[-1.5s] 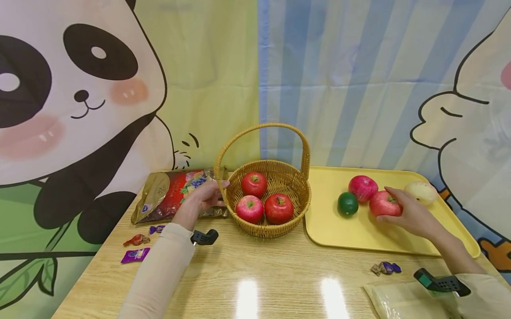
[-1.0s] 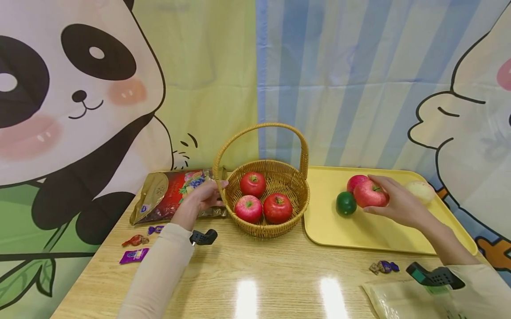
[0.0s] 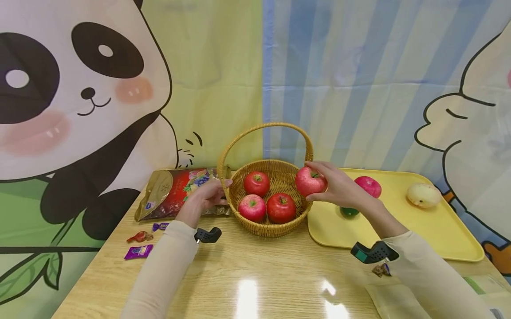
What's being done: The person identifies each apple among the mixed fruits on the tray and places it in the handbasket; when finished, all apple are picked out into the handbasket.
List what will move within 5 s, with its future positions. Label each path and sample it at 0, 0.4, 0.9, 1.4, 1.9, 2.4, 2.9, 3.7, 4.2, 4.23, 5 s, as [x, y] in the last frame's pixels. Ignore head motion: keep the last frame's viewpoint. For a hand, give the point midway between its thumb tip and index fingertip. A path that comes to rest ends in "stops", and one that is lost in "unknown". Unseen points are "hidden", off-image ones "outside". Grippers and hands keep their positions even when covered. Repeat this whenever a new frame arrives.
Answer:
pinkish-red apple: [311, 182] [289, 177] [280, 174] [280, 175] [282, 179] [284, 183] stops
right hand: [305, 181] [283, 177] [275, 172] [275, 174] [277, 176] [279, 182] [278, 185] [278, 184] stops

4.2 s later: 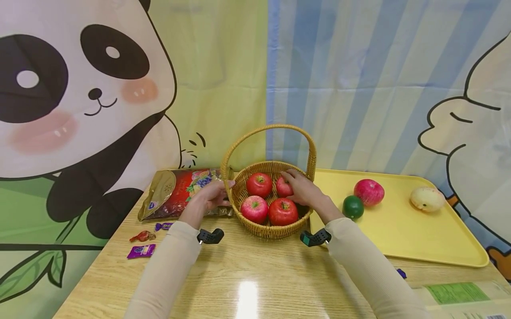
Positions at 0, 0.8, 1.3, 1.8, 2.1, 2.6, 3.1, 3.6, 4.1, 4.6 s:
right hand: [281, 186] [282, 182] [290, 185] [328, 184] [348, 185] [364, 184] [369, 189] stops

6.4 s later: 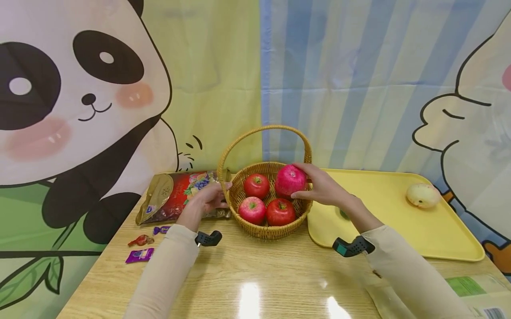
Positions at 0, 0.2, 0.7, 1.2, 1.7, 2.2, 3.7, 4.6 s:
bright magenta round fruit: [291, 180] [286, 178] [279, 169] [273, 167] [269, 168] [267, 170] [269, 178] [272, 179]
right hand: [291, 180] [285, 177] [278, 169] [272, 167] [267, 168] [265, 170] [267, 177] [272, 176]

